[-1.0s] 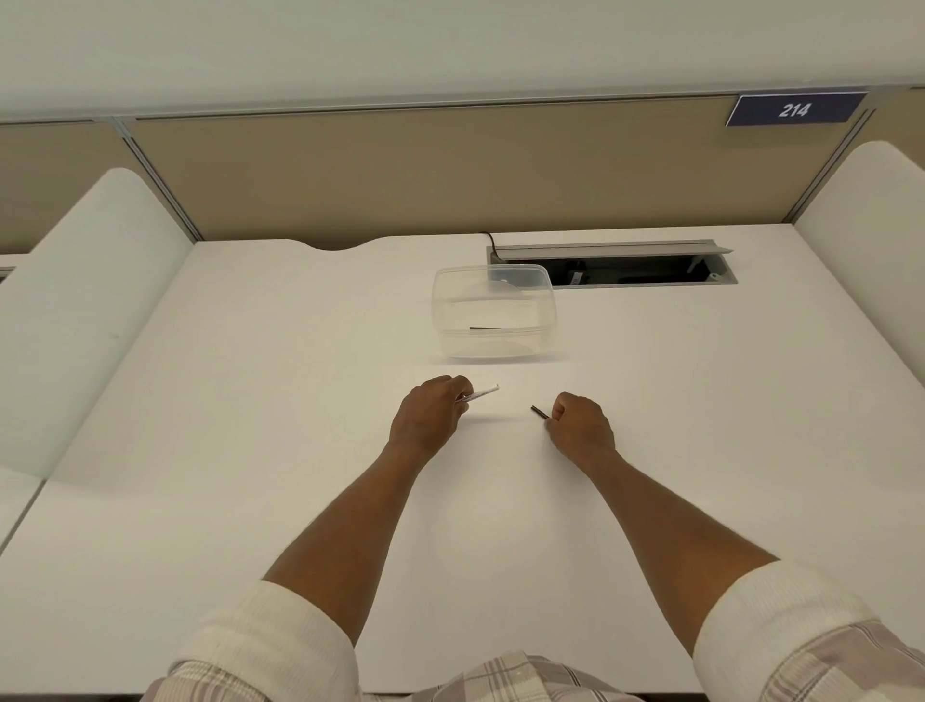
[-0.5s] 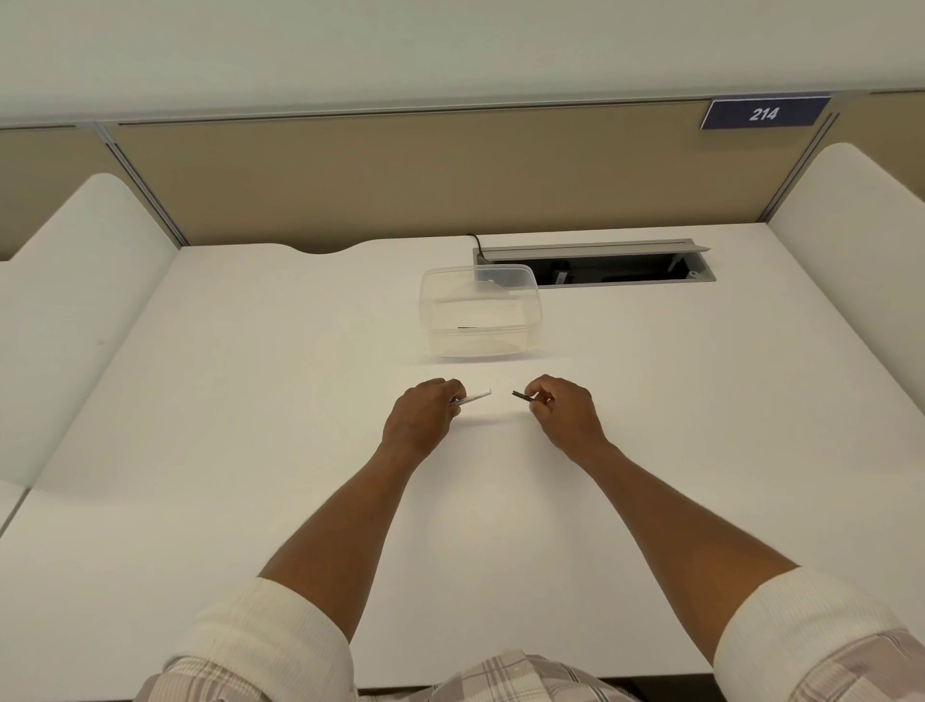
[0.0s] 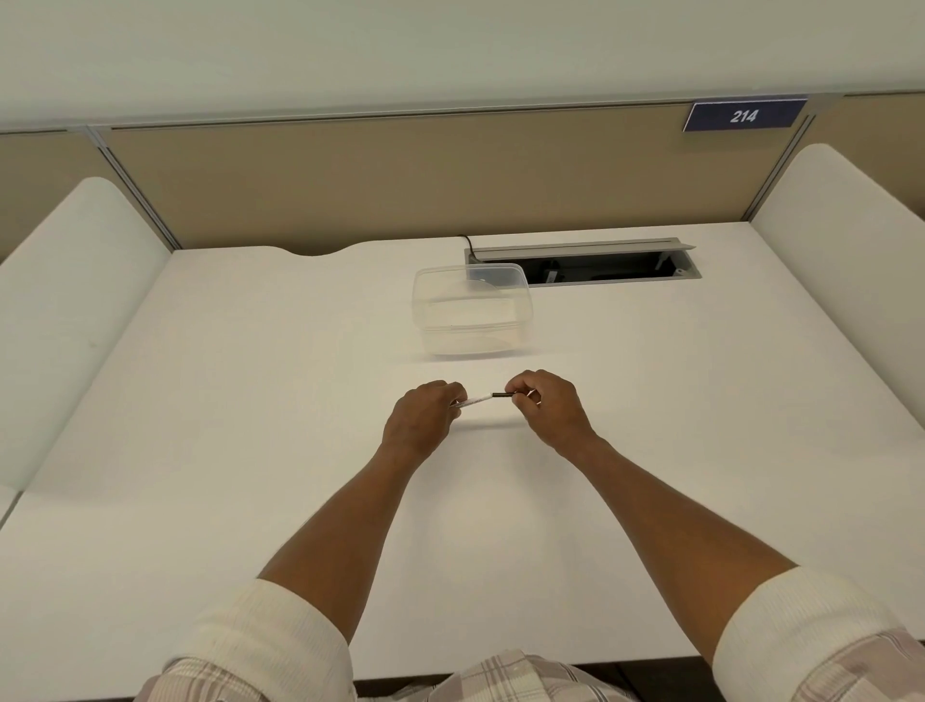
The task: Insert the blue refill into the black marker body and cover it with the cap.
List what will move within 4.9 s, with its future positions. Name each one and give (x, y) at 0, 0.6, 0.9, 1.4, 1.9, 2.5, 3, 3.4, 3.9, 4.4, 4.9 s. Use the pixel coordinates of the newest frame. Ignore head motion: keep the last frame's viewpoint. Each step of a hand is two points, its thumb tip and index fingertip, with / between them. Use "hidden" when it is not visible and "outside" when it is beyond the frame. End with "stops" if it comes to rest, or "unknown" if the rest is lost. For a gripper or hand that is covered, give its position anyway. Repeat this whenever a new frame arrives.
white marker body with black end: (461, 404) (472, 410) (474, 409) (483, 404) (484, 395) (492, 402) (490, 394) stops
short black marker end piece: (504, 394) (514, 404) (517, 400) (523, 393) (521, 384) hidden hidden hidden hidden hidden hidden
left hand: (454, 409)/(458, 405) (464, 411)/(472, 405) (465, 412)/(474, 408) (474, 405)/(478, 407) (473, 398)/(478, 400) (486, 409)/(489, 409) (480, 396)/(480, 395) (474, 386)/(478, 389) (484, 393)/(479, 393) (483, 387)/(483, 388) (480, 394)/(477, 391)
right hand: (520, 399)/(509, 395) (514, 408)/(504, 402) (516, 407)/(511, 404) (525, 401)/(517, 402) (520, 392)/(514, 394) (525, 386)/(529, 398) (524, 382)/(529, 403) (516, 378)/(530, 397) (522, 374)/(534, 402) (524, 379)/(532, 396) (521, 378)/(525, 407)

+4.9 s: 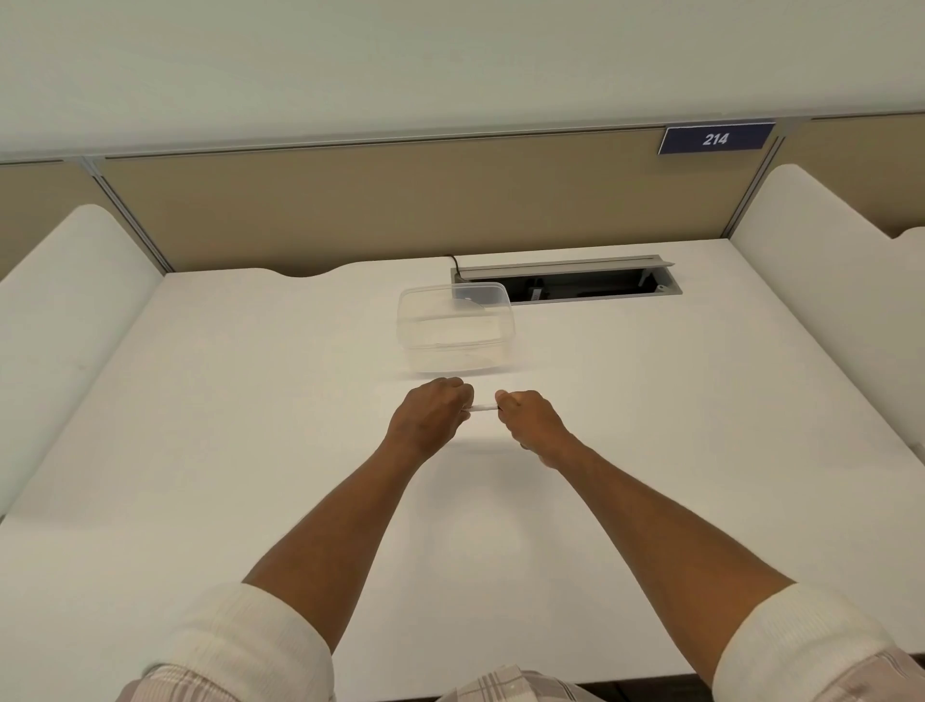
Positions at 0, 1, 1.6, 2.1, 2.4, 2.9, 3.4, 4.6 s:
left hand: (461, 411)/(458, 408) (469, 411)/(463, 407) (463, 410)/(457, 407) (461, 416)/(457, 414) (463, 420)/(459, 418) (457, 422)/(458, 419) (467, 410)/(464, 375) (486, 401)/(467, 376)
right hand: (501, 395)/(505, 424) (508, 400)/(509, 419) (503, 401)/(506, 416) (505, 395)/(504, 430) (509, 412)/(510, 424) (503, 406)/(505, 436) (515, 413)/(509, 426) (505, 450)/(510, 455)

